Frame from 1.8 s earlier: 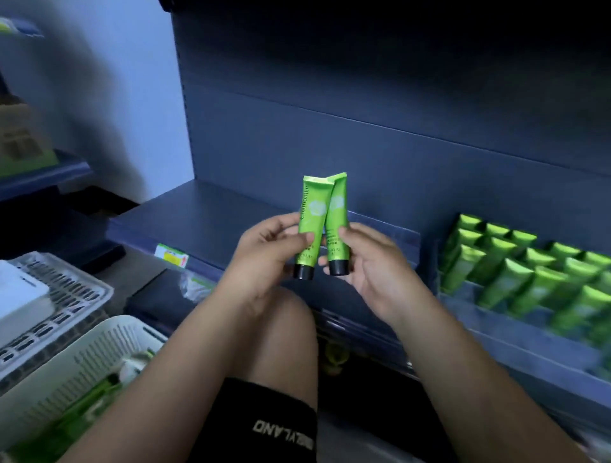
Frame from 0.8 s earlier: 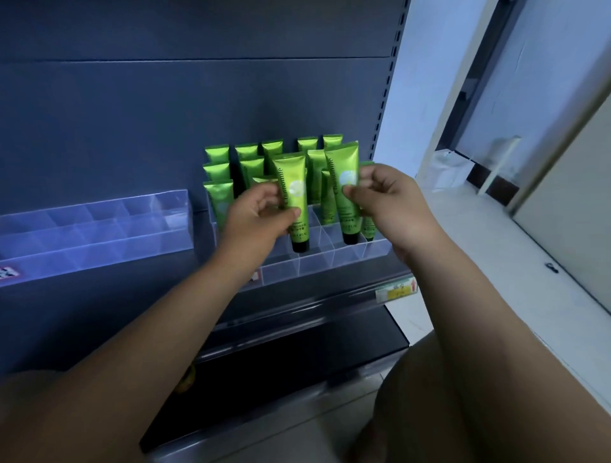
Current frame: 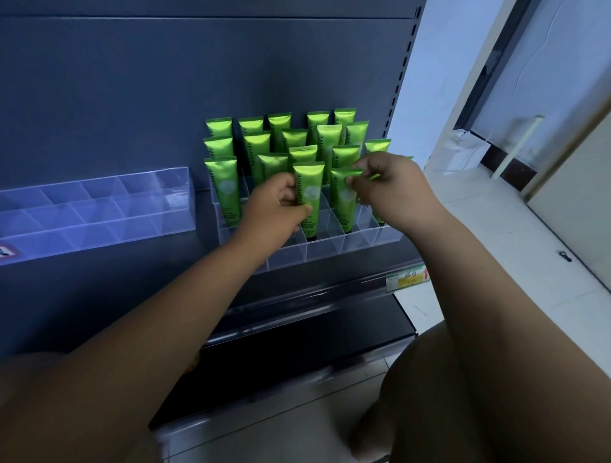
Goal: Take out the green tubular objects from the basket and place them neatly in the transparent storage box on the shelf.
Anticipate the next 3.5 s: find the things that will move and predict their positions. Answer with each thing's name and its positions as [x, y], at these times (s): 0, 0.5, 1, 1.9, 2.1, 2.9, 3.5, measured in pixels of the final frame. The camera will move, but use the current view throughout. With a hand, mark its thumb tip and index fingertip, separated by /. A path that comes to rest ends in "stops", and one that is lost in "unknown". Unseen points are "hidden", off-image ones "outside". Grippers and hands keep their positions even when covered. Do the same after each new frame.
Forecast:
left hand: [311, 207]/[305, 190] [312, 206]/[298, 203] [315, 206]/[308, 203] [318, 206]/[306, 207] [319, 207]/[308, 206] [305, 206]/[294, 190] [124, 253]/[64, 212]
right hand: [352, 177]/[354, 176] [364, 170]/[350, 165] [365, 174]/[348, 159] [361, 176]/[348, 158] [361, 177]/[346, 158] [350, 174]/[350, 152] [152, 240]/[168, 184]

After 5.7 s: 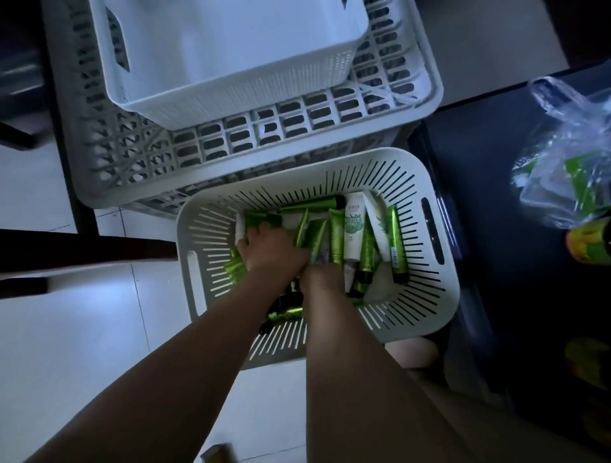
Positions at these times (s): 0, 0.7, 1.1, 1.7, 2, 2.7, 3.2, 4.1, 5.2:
green tube with black cap: [302, 229] [314, 237] [466, 283] hidden hidden hidden hidden hidden hidden
green tube with black cap: [318, 242] [336, 245] [516, 279] hidden hidden hidden hidden hidden hidden
left hand: [305, 252]/[285, 247] [336, 257]/[324, 260] [498, 326]/[457, 297] unknown
right hand: [317, 260]/[318, 263] [336, 261]/[328, 249] [479, 347]/[494, 297] unknown

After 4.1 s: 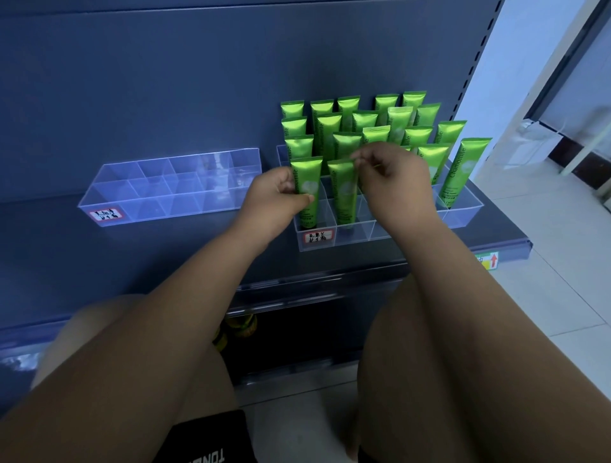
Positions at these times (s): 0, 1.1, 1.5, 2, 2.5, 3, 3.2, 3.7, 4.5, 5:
left hand: [310, 199]/[308, 192] [308, 199]/[300, 199] [310, 197]/[295, 194] [309, 197]/[297, 196] [310, 196]/[298, 195] [311, 197]/[300, 197] [311, 196]/[297, 196] [305, 190]/[292, 178] outside outside
right hand: [364, 162]/[351, 159] [382, 158]/[365, 152] [380, 156]/[370, 149] [383, 159]/[364, 152] [377, 161]/[366, 152] [375, 162]/[373, 156] [374, 167]/[373, 171] [373, 178]/[373, 192] outside outside

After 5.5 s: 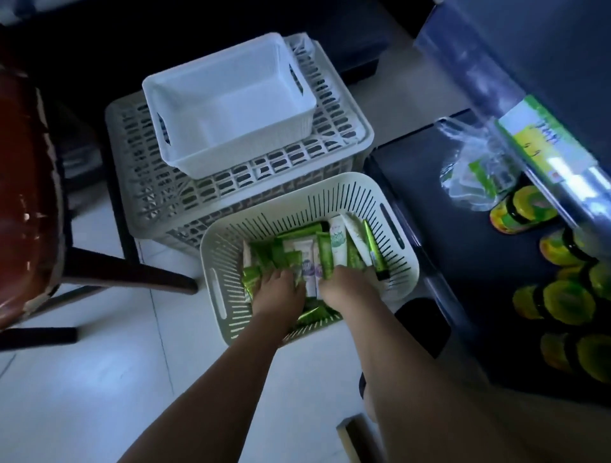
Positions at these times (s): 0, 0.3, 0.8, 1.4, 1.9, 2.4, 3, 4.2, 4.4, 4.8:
green tube with black cap: hidden hidden [295, 249] [296, 248] [278, 238] [353, 180] hidden hidden hidden hidden
green tube with black cap: [326, 254] [327, 244] [322, 249] [310, 252] [321, 249] [399, 178] hidden hidden hidden hidden
left hand: [301, 280]/[292, 279] [295, 265]/[279, 259] [299, 265]/[289, 255] [293, 260]/[296, 252] [276, 235]/[281, 244] [350, 191]/[346, 183] unknown
right hand: [326, 279]/[334, 284] [319, 272]/[321, 274] [321, 263]/[318, 264] [300, 265]/[305, 268] [319, 261]/[318, 264] [384, 184]/[385, 194] unknown

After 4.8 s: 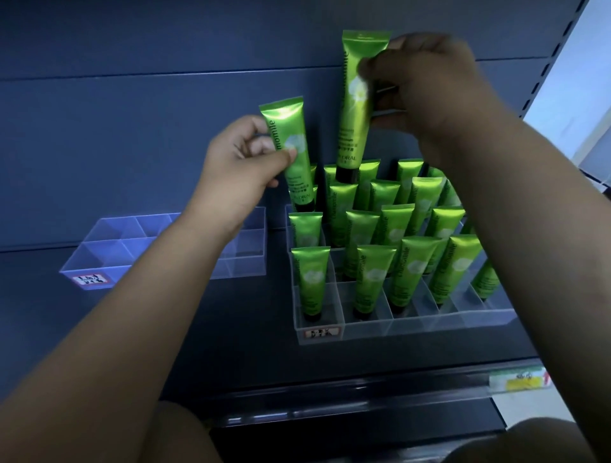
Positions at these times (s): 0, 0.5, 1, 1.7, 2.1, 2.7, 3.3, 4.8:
green tube with black cap: [293, 153] [302, 168] [311, 186] [310, 198] [309, 201] [305, 206] stops
green tube with black cap: [357, 106] [348, 114] [348, 129] [351, 144] [348, 154] [344, 173] [342, 205] [348, 208]
left hand: [292, 151]/[271, 151] [303, 156]/[288, 144] [310, 172]/[295, 172] [306, 189]/[306, 178] [300, 189]/[303, 188] [293, 199]/[299, 196] [292, 200]/[296, 197] [292, 201]/[294, 201]
right hand: [362, 68]/[367, 67] [352, 81]/[356, 80] [349, 99]/[353, 104] [351, 115]/[375, 108] [353, 118]/[356, 116] [354, 136]/[351, 131] [353, 179]/[351, 176] [365, 185]/[366, 189]

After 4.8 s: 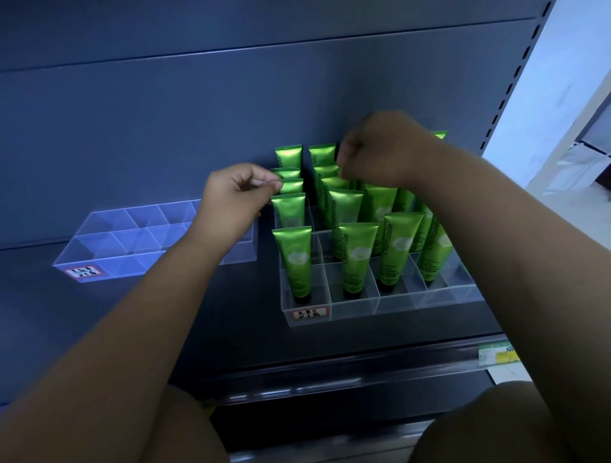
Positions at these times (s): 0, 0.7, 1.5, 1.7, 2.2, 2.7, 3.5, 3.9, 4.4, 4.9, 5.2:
left hand: [275, 184]/[277, 184] [191, 190]/[175, 164] outside outside outside outside outside unknown
right hand: [347, 164]/[349, 168] [237, 160]/[265, 137] outside outside outside outside unknown

